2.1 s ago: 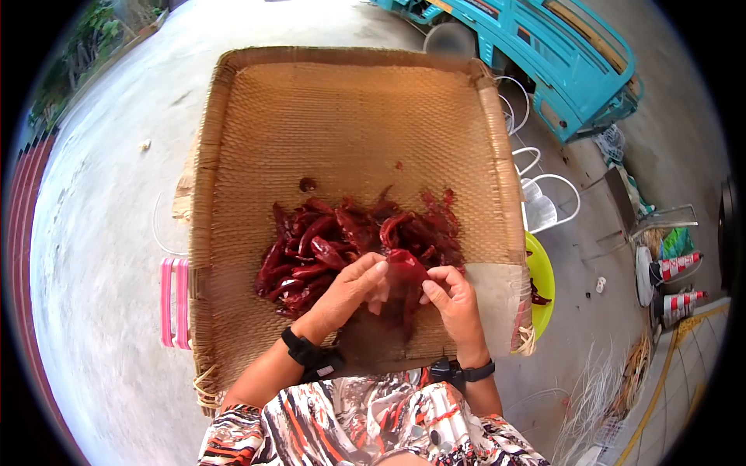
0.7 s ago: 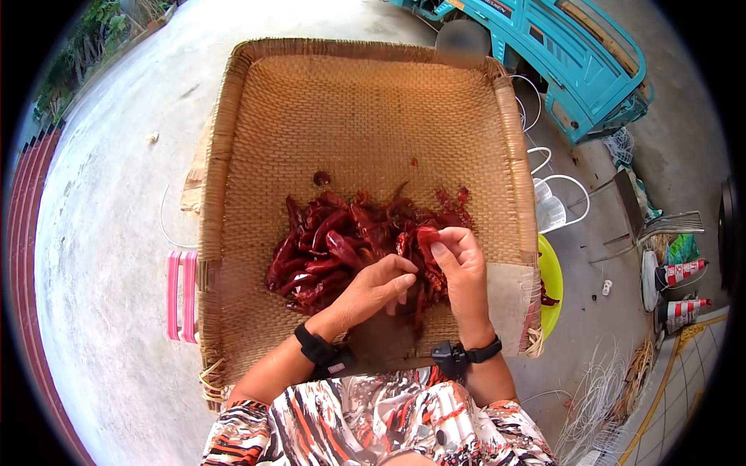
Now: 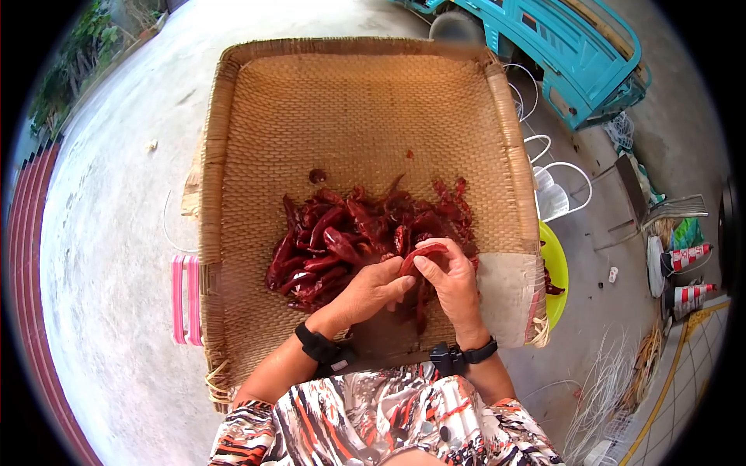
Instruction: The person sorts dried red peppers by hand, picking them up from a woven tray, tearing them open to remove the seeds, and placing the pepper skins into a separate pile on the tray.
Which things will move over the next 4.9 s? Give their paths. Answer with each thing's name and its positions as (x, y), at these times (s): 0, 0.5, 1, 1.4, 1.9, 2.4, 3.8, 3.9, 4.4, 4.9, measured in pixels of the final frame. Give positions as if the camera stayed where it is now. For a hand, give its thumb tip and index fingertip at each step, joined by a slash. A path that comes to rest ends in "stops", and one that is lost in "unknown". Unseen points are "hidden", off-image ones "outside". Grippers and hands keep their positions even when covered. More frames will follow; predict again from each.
dried red pepper: (420, 256) (536, 246) hidden hidden hidden hidden hidden hidden hidden hidden
dried red pepper: hidden (429, 240) (429, 240) (429, 226) (416, 264) (539, 239) hidden hidden hidden hidden
dried red pepper: hidden hidden hidden hidden hidden hidden (435, 249) (477, 239) hidden hidden
dried red pepper: (340, 243) (340, 243) (340, 243) (340, 243) (340, 243) (340, 243) (340, 243) (340, 243) (340, 243) (377, 252)
left hand: (415, 279)/(414, 279) (424, 292)/(419, 293) (418, 285)/(421, 285) (416, 282)/(418, 276) (407, 266)/(404, 269) (393, 258)/(398, 256) (392, 257)/(394, 242) (387, 254)/(389, 242) (386, 258)/(393, 240) (374, 252)/(376, 241)
right hand: (419, 258)/(421, 248) (543, 249)/(539, 242) (474, 242)/(473, 235) (438, 236)/(442, 223) (423, 274)/(424, 264) (543, 252)/(532, 249) (446, 251)/(441, 247) (492, 244)/(483, 238) (520, 255)/(515, 248) (414, 258)/(412, 248)

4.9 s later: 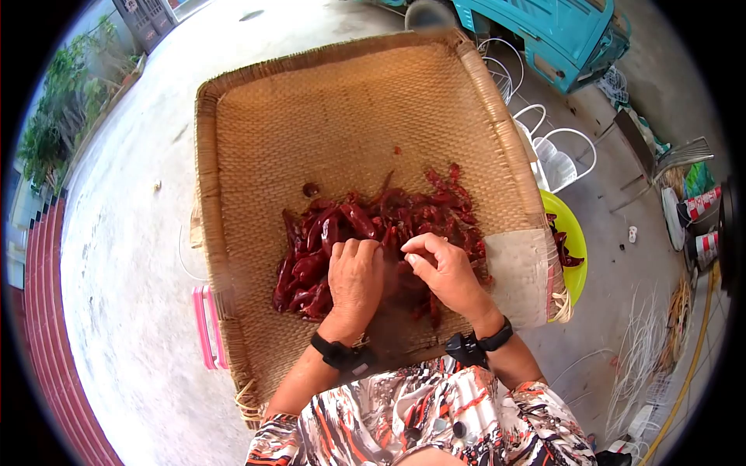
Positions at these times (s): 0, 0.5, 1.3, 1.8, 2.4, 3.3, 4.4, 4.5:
dried red pepper: (370, 254) (407, 259) hidden hidden hidden hidden hidden hidden
dried red pepper: hidden hidden hidden (417, 250) (500, 220) hidden hidden hidden
dried red pepper: (359, 220) (359, 220) (359, 220) (359, 220) (359, 220) (400, 243) hidden hidden
left hand: (375, 255)/(374, 244) (392, 260)/(397, 260) (396, 261)/(397, 251) (402, 268)/(407, 259) (383, 256)/(385, 238) (384, 255)/(381, 245) (341, 252)/(337, 225) (344, 248)/(341, 222)
right hand: (413, 255)/(410, 246) (418, 254)/(408, 249) (548, 229)/(540, 221) (427, 252)/(423, 245) (521, 223)/(514, 221) (465, 245)/(465, 228) (581, 239)/(575, 229) (574, 237)/(569, 229)

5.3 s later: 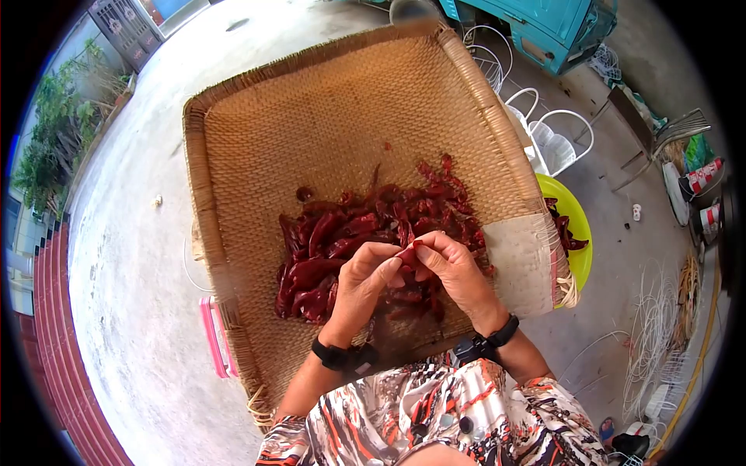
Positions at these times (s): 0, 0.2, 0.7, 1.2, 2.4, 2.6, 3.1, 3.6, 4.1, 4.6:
dried red pepper: (407, 255) (438, 231) hidden hidden hidden hidden hidden hidden hidden hidden
dried red pepper: (350, 245) (360, 246) (387, 248) (415, 251) hidden hidden hidden hidden hidden hidden
dried red pepper: hidden hidden hidden hidden hidden (414, 242) (423, 266) (541, 201) hidden hidden
left hand: (394, 259)/(398, 251) (382, 253)/(385, 241) (377, 279)/(388, 256) (405, 263)/(405, 242) (401, 277)/(396, 246) (396, 265)/(395, 247) (402, 262)/(409, 256) (399, 260)/(403, 247) (352, 259)/(347, 236) (399, 263)/(393, 238)
right hand: (421, 246)/(411, 247) (465, 225)/(453, 223) (574, 219)/(562, 209) (427, 256)/(423, 242) (542, 220)/(533, 213) (469, 233)/(462, 224) (443, 256)/(430, 252) (561, 211)/(560, 201) (535, 219)/(541, 204) (417, 246)/(417, 230)

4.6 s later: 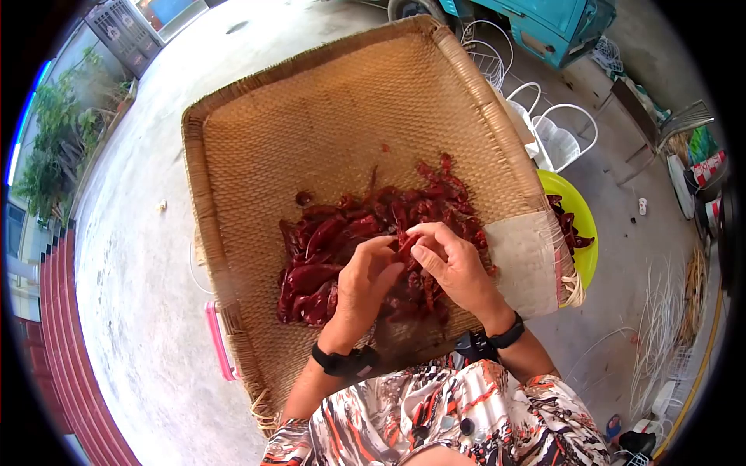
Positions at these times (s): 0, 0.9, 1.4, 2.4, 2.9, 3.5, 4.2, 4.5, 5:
dried red pepper: (407, 246) (590, 206) hidden hidden hidden hidden hidden hidden hidden
dried red pepper: (362, 226) (362, 226) (362, 226) (362, 226) (370, 226) (417, 269) (570, 216) hidden hidden
left hand: (398, 267)/(391, 242) (348, 255)/(333, 238) (346, 248)/(342, 238) (366, 257)/(362, 236) (370, 257)/(366, 245) (398, 268)/(400, 255) (331, 252)/(319, 238) (334, 253)/(325, 242) (383, 265)/(379, 250)
right hand: (415, 250)/(415, 234) (602, 217)/(605, 210) (447, 245)/(444, 231) (562, 207)/(567, 195) (532, 219)/(545, 200) (431, 254)/(417, 253) (571, 217)/(589, 204) (520, 220)/(534, 194) (420, 252)/(415, 238)

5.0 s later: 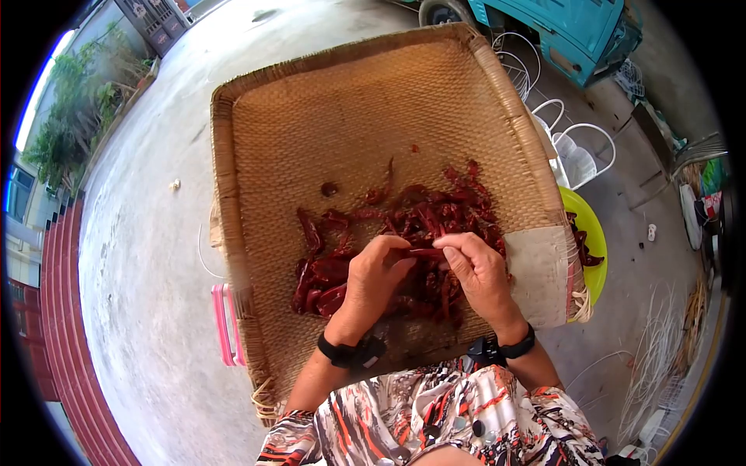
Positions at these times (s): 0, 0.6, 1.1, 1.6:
dried red pepper: (424, 253) (535, 212) hidden hidden
right hand: (447, 253)/(443, 239) (560, 219)/(556, 214) (574, 230)/(588, 218) (437, 247)/(433, 222)

